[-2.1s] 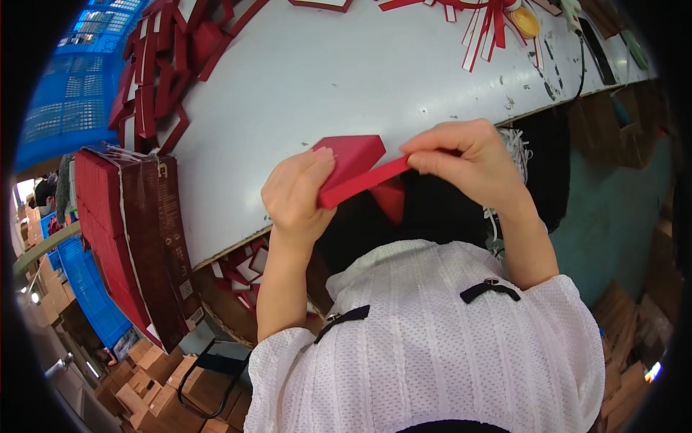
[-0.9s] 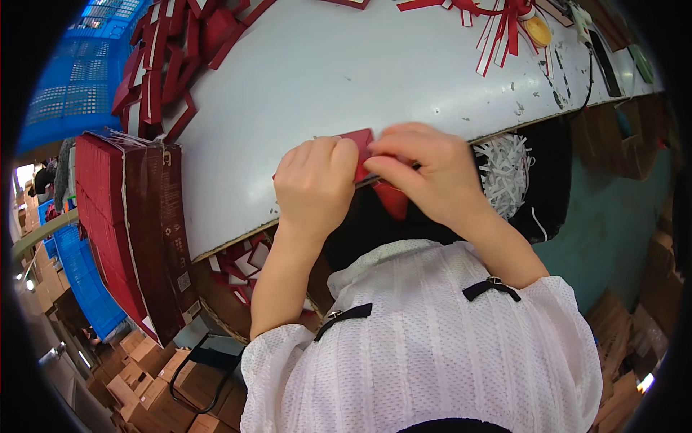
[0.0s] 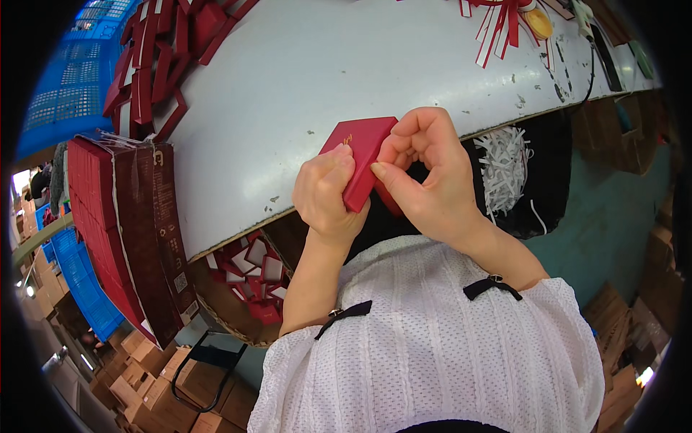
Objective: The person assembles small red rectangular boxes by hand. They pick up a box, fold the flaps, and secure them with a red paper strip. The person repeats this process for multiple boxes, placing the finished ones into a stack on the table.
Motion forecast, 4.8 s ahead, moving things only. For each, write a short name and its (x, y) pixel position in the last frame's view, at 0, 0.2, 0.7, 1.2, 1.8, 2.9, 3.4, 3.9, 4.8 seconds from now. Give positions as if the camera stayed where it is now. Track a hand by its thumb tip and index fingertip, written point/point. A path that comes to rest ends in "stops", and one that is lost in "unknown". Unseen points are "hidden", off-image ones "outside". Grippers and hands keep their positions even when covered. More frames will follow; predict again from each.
red jewelry box lid: (359, 154) (358, 158) (367, 152) (335, 251) (126, 279) hidden hidden hidden hidden
red paper strip: (367, 182) (362, 171) (371, 157) hidden hidden hidden hidden hidden hidden
red paper strip: hidden hidden hidden hidden hidden (441, 89) (489, 129) (418, 190) (439, 189)
white backing paper strip: hidden hidden hidden hidden hidden (441, 89) (488, 118) (462, 168) hidden
left hand: (358, 161)/(349, 157) (350, 165)/(341, 164) (367, 168)/(344, 157) (343, 259)/(328, 239) (102, 266)/(105, 254) (425, 174)/(418, 138) (388, 186)/(396, 186) (385, 206)/(389, 199) (424, 204)/(438, 192)
right hand: (378, 165)/(397, 132) (385, 159)/(430, 104) (360, 174)/(357, 160) (364, 262)/(352, 246) (366, 210)/(367, 212) (438, 157)/(431, 139) (419, 193)/(406, 172) (484, 154)/(473, 154) (433, 194)/(439, 173)

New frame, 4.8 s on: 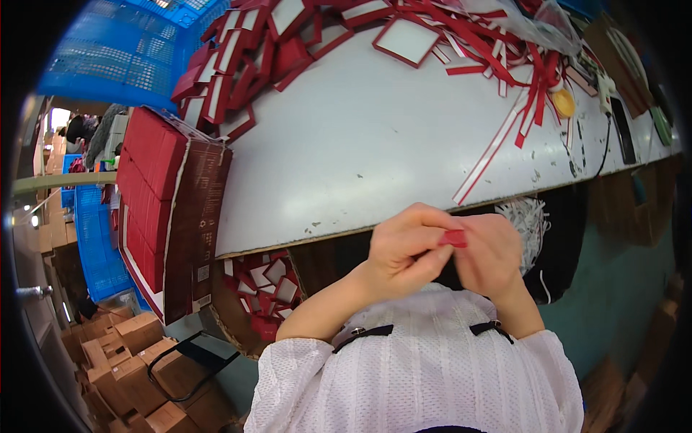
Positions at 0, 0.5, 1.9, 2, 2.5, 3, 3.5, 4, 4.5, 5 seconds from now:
red jewelry box lid: hidden (223, 97) (400, 202) (391, 200) (385, 175) (385, 176) (385, 176) (386, 177) (392, 171) (388, 169)
red paper strip: (455, 238) (539, 222) (428, 236) (424, 230) (404, 182) (400, 186) (399, 187) (398, 192) (400, 192) (406, 190)
left hand: (442, 247)/(454, 240) (270, 93)/(255, 88) (351, 212)/(395, 196) (350, 203)/(384, 191) (370, 169)/(387, 169) (368, 173)/(388, 167) (367, 174)/(386, 166) (351, 174)/(389, 167) (363, 176)/(390, 165) (383, 167)/(396, 166)
right hand: (450, 243)/(457, 226) (538, 235)/(530, 245) (448, 246)/(455, 258) (445, 239)/(449, 253) (423, 184)/(424, 209) (421, 186)/(426, 211) (420, 190)/(427, 214) (421, 200)/(428, 224) (422, 200)/(428, 223) (424, 199)/(433, 216)

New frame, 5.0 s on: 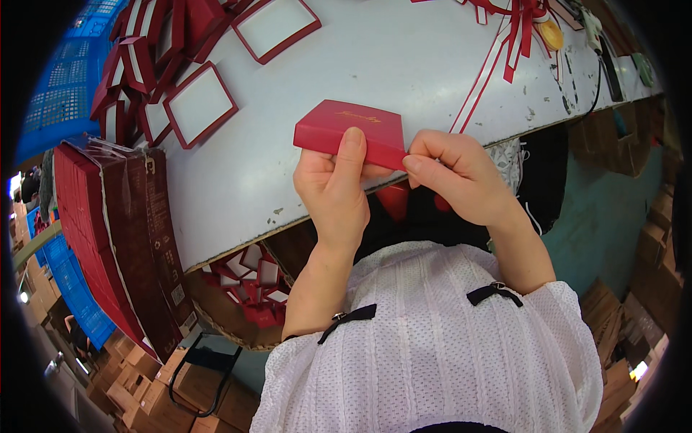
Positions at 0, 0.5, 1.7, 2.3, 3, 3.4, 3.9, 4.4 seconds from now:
red jewelry box lid: (351, 130) (348, 111) (338, 167) (306, 166) (323, 194) (320, 199) (323, 183) (325, 189)
red paper strip: (382, 155) (391, 122) (378, 165) (339, 159) (346, 193) (342, 199) (335, 188) (338, 194)
left hand: (346, 130)/(361, 124) (359, 101)/(368, 107) (319, 170)/(320, 163) (289, 158)/(266, 143) (302, 192)/(292, 193) (304, 197)/(290, 199) (316, 180)/(310, 162) (305, 191)/(300, 187)
right hand: (409, 163)/(422, 182) (411, 127)/(419, 144) (414, 153)/(395, 143) (367, 153)/(355, 149) (388, 158)/(370, 148) (376, 163)/(361, 155) (344, 191)/(334, 179) (373, 161)/(367, 151)

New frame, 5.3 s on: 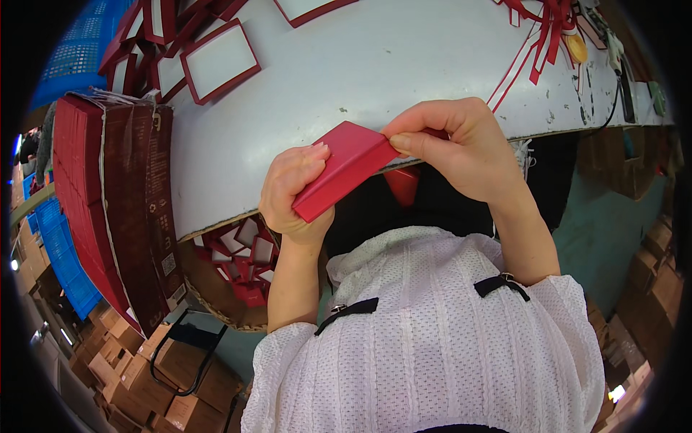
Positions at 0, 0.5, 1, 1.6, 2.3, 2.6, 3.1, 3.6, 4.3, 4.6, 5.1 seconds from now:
red jewelry box lid: (342, 165) (316, 157) (307, 132) (380, 108) (387, 126) (384, 129) (383, 109) (218, 249) (94, 251) (85, 232) hidden
red paper strip: (362, 170) (344, 153) (355, 149) (409, 165) (389, 158) (388, 148) hidden hidden hidden hidden hidden
left hand: (329, 162)/(316, 160) (312, 154)/(282, 138) (342, 139)/(335, 127) (387, 119)/(370, 105) (386, 134)/(377, 124) (380, 140)/(368, 129) (401, 162)/(383, 117) (201, 288)/(209, 267) (72, 231)/(82, 224) (76, 208)/(88, 213) (60, 87)/(49, 96)
right hand: (401, 140)/(390, 137) (371, 140)/(373, 138) (360, 151)/(360, 143) (438, 169)/(463, 122) (408, 142)/(434, 115) (395, 147)/(462, 90) (405, 118)/(387, 108) (406, 193)/(387, 165) (409, 192)/(402, 185) (404, 189)/(397, 184) (401, 191)/(395, 188)

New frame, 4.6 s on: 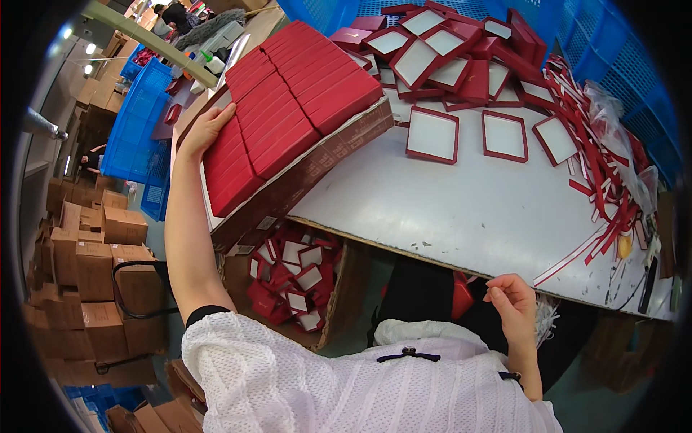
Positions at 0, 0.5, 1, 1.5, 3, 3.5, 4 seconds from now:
red paper strip: (570, 257) (570, 257) (570, 257) (581, 258) (502, 275) (488, 289) (597, 356)
white backing paper strip: hidden hidden hidden (571, 256) (541, 312) hidden hidden
left hand: (236, 104)/(233, 119) (326, 19)/(298, 8) (313, 25)/(291, 28) (309, 37)/(304, 30) (422, 243)/(431, 238) (463, 277)/(474, 275) (443, 161)/(435, 148)
right hand: (492, 289)/(489, 284) (487, 291)/(484, 287) (519, 298)/(518, 295) (532, 294)/(550, 270) (575, 331)/(575, 322) (552, 318)/(562, 309) (631, 350)/(615, 350)

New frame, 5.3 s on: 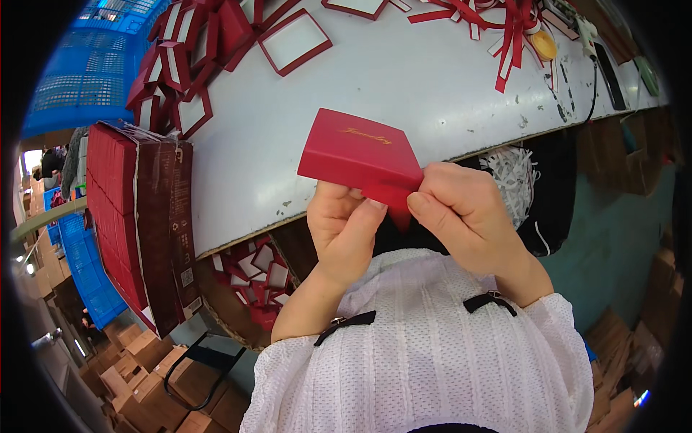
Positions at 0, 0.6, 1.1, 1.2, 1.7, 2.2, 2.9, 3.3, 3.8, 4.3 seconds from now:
red jewelry box lid: (359, 154) (346, 156) (343, 154) (351, 157) (367, 170) (401, 182) (400, 175) (364, 182) (351, 189) (337, 161)
red paper strip: (389, 196) (393, 187) (394, 184) (392, 182) (386, 184) (413, 194) (411, 186) (385, 186) (366, 191) (365, 181)
left hand: (375, 202)/(374, 161) (355, 173)/(365, 155) (308, 166)/(325, 143) (291, 168)/(313, 149) (287, 174)/(322, 154) (388, 181)/(390, 177) (383, 175)/(388, 165) (341, 178)/(345, 168) (337, 185)/(336, 176) (333, 166)/(332, 154)
right hand: (412, 200)/(435, 213) (413, 200)/(425, 205) (443, 180)/(422, 150) (445, 169)/(427, 143) (435, 170)/(425, 154) (426, 194)/(423, 164) (429, 183)/(432, 166) (429, 169)/(418, 154) (400, 168)/(393, 166) (395, 169)/(390, 165)

